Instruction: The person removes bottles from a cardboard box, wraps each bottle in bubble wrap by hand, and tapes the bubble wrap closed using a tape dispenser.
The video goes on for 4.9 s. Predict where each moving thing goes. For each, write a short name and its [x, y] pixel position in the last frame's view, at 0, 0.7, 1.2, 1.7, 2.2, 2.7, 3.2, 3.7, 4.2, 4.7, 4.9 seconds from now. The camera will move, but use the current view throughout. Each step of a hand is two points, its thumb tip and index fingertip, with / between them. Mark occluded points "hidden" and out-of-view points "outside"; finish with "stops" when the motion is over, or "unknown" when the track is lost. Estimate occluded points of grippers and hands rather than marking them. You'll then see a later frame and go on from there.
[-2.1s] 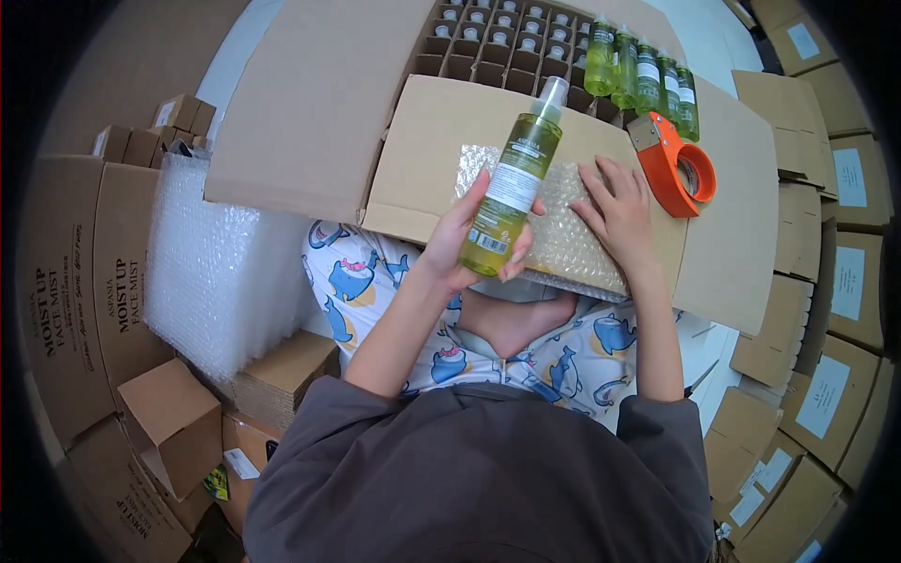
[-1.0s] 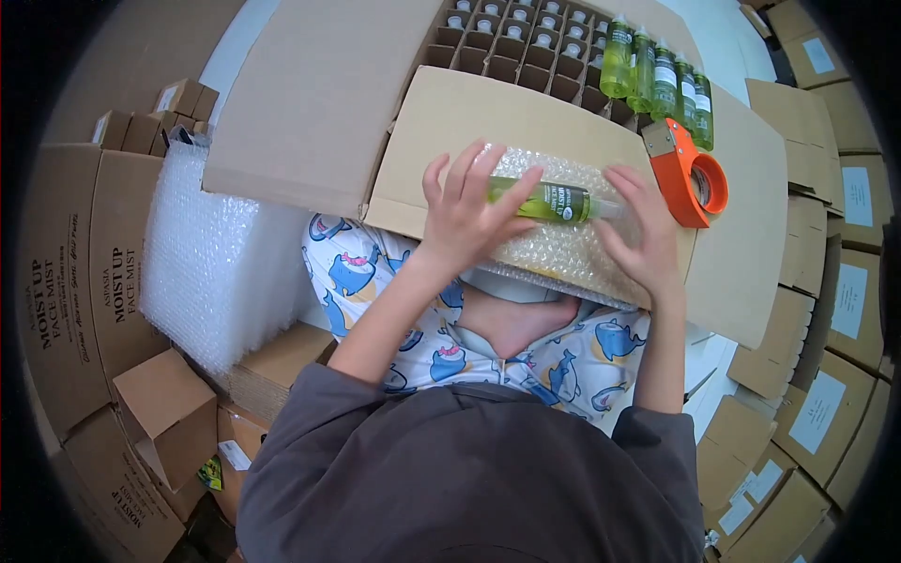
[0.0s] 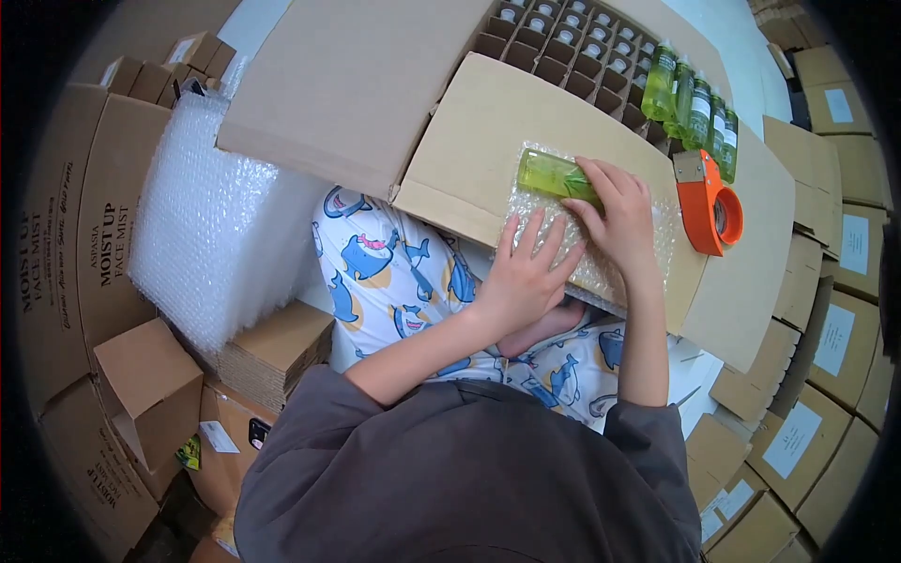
bubble wrap sheet: [583, 225] [592, 225] [598, 226] [598, 237] [589, 237] [592, 238] [591, 242] [589, 244] [583, 247] [592, 248] [591, 248]
right hand: [574, 201]/[582, 161] [572, 202]/[584, 157] [576, 200]/[589, 156] [577, 201]/[608, 149] [589, 202]/[591, 152] [591, 198]/[593, 155] [590, 200]/[589, 165] [594, 190]/[585, 160] [597, 199]/[582, 174] [623, 190]/[628, 153] [612, 201]/[613, 165]

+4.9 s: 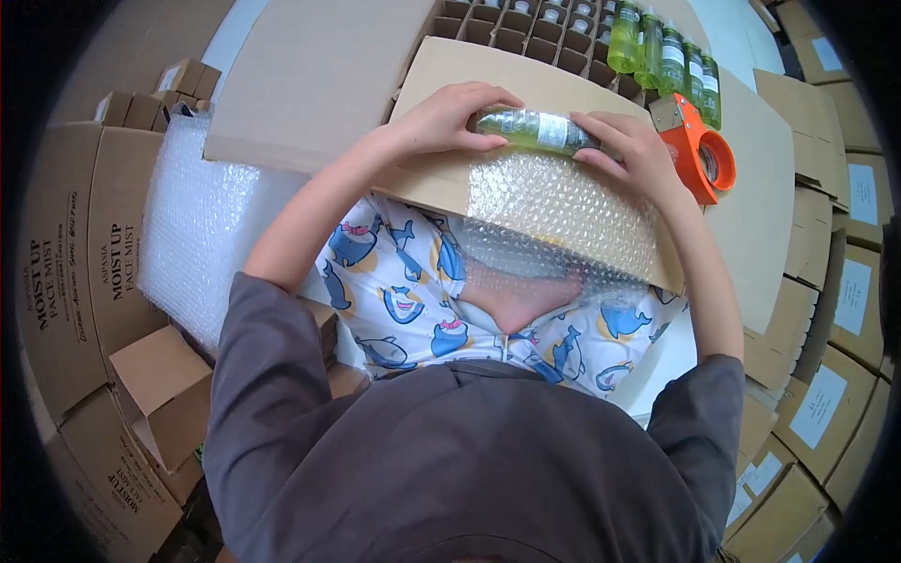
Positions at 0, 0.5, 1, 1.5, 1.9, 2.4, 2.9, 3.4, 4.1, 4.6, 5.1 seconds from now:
green spray bottle: [541, 131] [547, 138] [549, 143] [544, 143] [543, 149] [528, 141] [522, 153] [524, 166] [550, 165] stops
bubble wrap sheet: [560, 203] [559, 203] [561, 205] [552, 204] [547, 207] [552, 190] [548, 189] [551, 192] [566, 197] stops
left hand: [503, 143]/[519, 107] [491, 147]/[531, 124] [473, 137]/[523, 145] [455, 142]/[509, 151] [455, 161]/[499, 161] [527, 279]/[550, 219] [539, 289]/[557, 219] [541, 285]/[554, 234] [507, 179]/[513, 135] [503, 187]/[515, 140] [502, 187]/[514, 140]
right hand: [583, 156]/[577, 119] [589, 165]/[582, 135] [606, 167]/[574, 152] [597, 175]/[558, 165] [581, 197]/[563, 150] [536, 152]/[527, 116] [542, 172]/[524, 135] [544, 187]/[526, 164] [636, 193]/[656, 161] [668, 192]/[648, 198] [672, 180]/[646, 176]

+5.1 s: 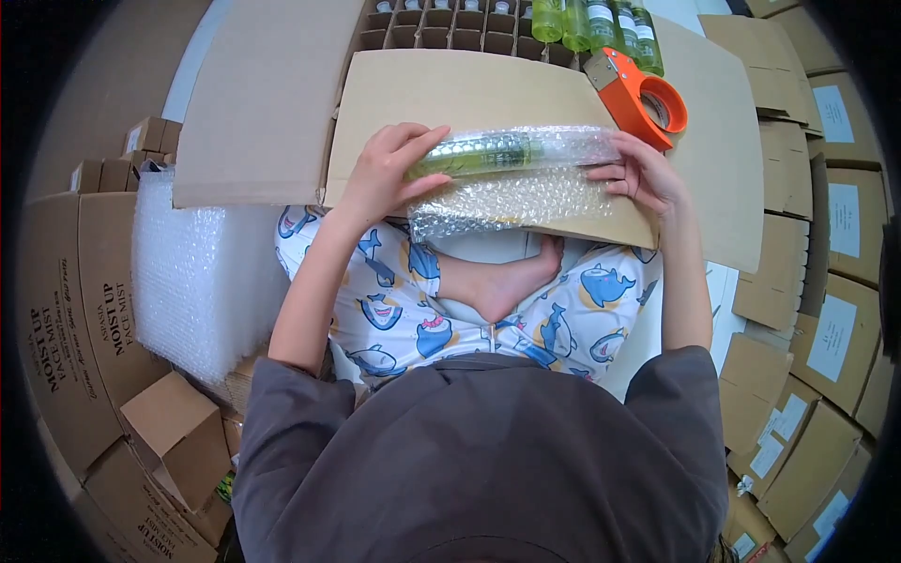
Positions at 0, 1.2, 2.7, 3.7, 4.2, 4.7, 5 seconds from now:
green spray bottle: [493, 151] [493, 152] [481, 158] [461, 151] [460, 164] [464, 182] [460, 183]
bubble wrap sheet: [512, 175] [513, 174] [500, 180] [491, 165] [491, 170] [497, 179] [495, 179]
left hand: [444, 178]/[446, 130] [444, 180]/[447, 131] [445, 185]/[448, 140] [483, 258]/[485, 206] [503, 268]/[487, 204] [510, 268]/[491, 219] [514, 268]/[493, 220]
right hand: [619, 134]/[593, 136] [628, 126]/[589, 141] [510, 177]/[510, 130] [474, 163]/[453, 129] [481, 175]/[455, 154] [485, 198]/[462, 191] [488, 197]/[462, 181]

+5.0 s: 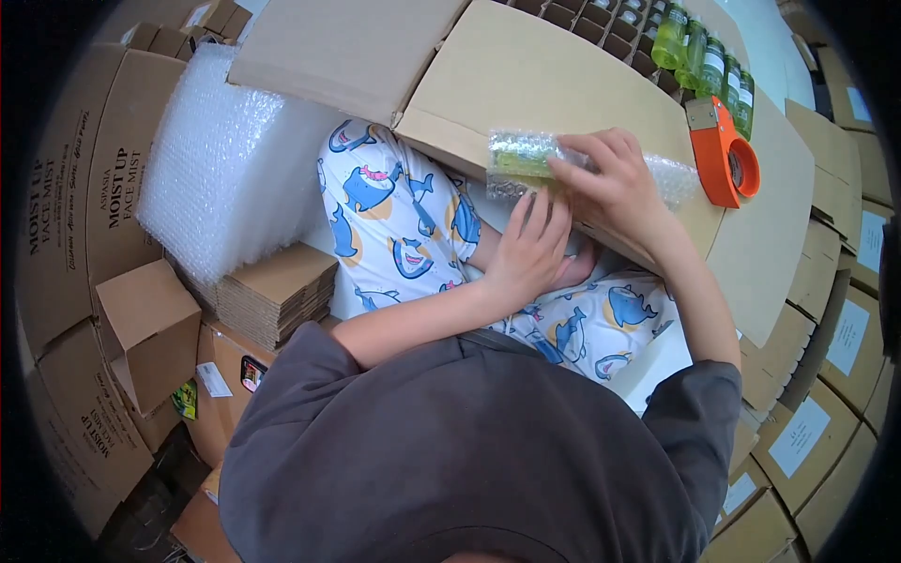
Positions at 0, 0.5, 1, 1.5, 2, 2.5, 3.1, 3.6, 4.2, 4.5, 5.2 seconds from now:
green spray bottle: [553, 160] [551, 169] [568, 152] [617, 164] [585, 209] [573, 211] [608, 190] [584, 193] [585, 157] [588, 158] [588, 180]
bubble wrap sheet: [583, 170] [578, 176] [574, 158] [618, 176] [588, 229] [570, 231] [597, 217] [573, 221] [575, 184] [577, 185] [574, 207]
orange tape dispenser: [724, 153] [724, 153] [724, 153] [724, 153] [724, 153] [724, 153] [724, 153] [727, 144] [760, 210] [689, 237] [678, 222]
left hand: [563, 261]/[562, 208] [562, 260]/[562, 211] [554, 241]/[526, 180] [634, 228]/[609, 143] [574, 188]/[624, 138] [594, 151]/[624, 144] [609, 228]/[611, 182] [591, 217]/[591, 189] [598, 191]/[592, 133] [600, 200]/[576, 103] [598, 226]/[580, 122]
right hand: [574, 185]/[559, 160] [559, 187]/[553, 136] [564, 183]/[569, 127] [577, 188]/[649, 148] [661, 234]/[645, 157] [585, 256]/[581, 199] [606, 171]/[648, 197] [699, 144]/[721, 157] [739, 235]/[774, 220] [687, 247]/[713, 227] [679, 216]/[698, 214]

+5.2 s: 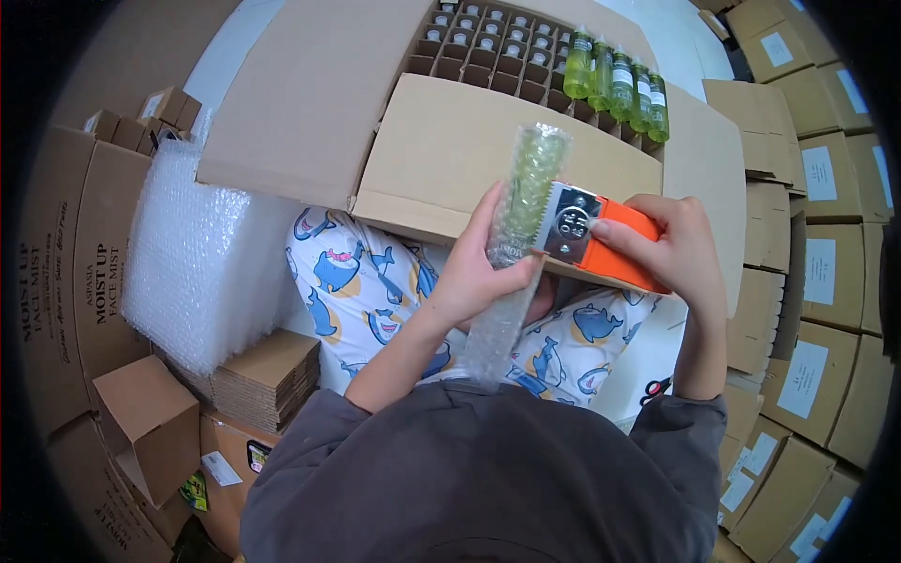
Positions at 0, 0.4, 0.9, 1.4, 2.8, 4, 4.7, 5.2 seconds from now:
green spray bottle: [522, 225] [535, 234] [536, 261] [540, 256] [544, 278] hidden hidden hidden
bubble wrap sheet: [515, 251] [525, 258] [526, 284] [535, 282] [543, 298] hidden hidden hidden
orange tape dispenser: [605, 238] [611, 260] [611, 292] [637, 214] [646, 207] stops
left hand: [538, 262]/[506, 176] [518, 206]/[547, 181] [525, 207]/[557, 215] [500, 240]/[577, 250] [526, 269]/[532, 227] [476, 407]/[479, 392] [508, 443]/[510, 441] [552, 358]/[553, 356]
right hand: [603, 233]/[623, 224] [613, 268]/[623, 242] [624, 302]/[633, 275] [634, 202]/[658, 217] [580, 268]/[578, 219] [621, 386]/[615, 380] [536, 391]/[550, 396] [532, 315]/[545, 326]

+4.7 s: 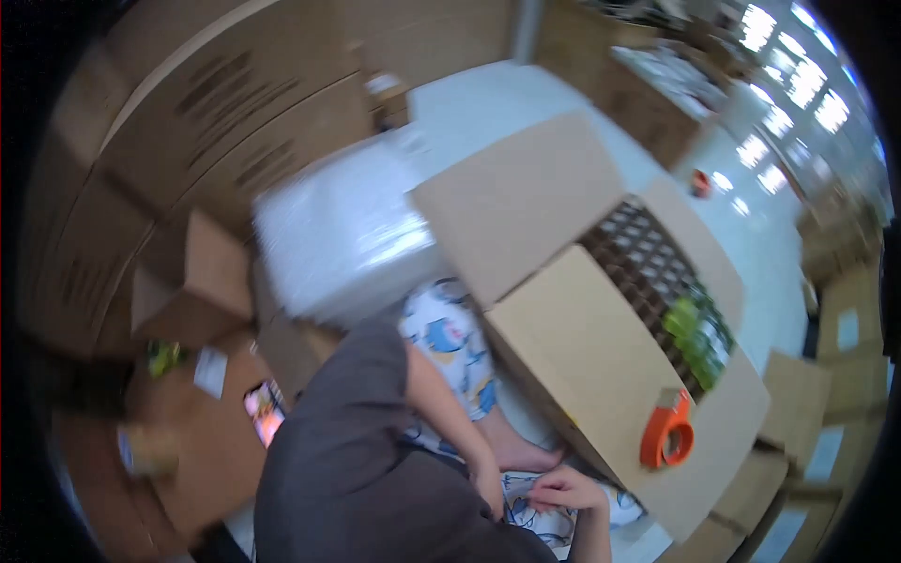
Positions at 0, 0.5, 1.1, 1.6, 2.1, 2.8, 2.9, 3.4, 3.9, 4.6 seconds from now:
bubble wrap sheet: [342, 225] [342, 225] [342, 225] [342, 225] [342, 225] [342, 225] [338, 222] [350, 219] [347, 225] [530, 408]
left hand: [472, 533]/[470, 535] [548, 492]/[545, 494] [477, 446]/[469, 436] [259, 417]/[243, 395] [246, 384]/[245, 385] [378, 227]/[374, 217] [387, 209]/[391, 201] [399, 157]/[410, 153] [365, 161]/[367, 156] [588, 355]/[607, 348]
right hand: [527, 505]/[530, 516] [556, 456]/[558, 469] [552, 452]/[547, 461] [503, 445]/[500, 446] [510, 455]/[506, 455] [539, 453]/[537, 451] [546, 445]/[545, 443] [537, 435]/[539, 432] [537, 430]/[539, 428] [604, 398]/[615, 397]

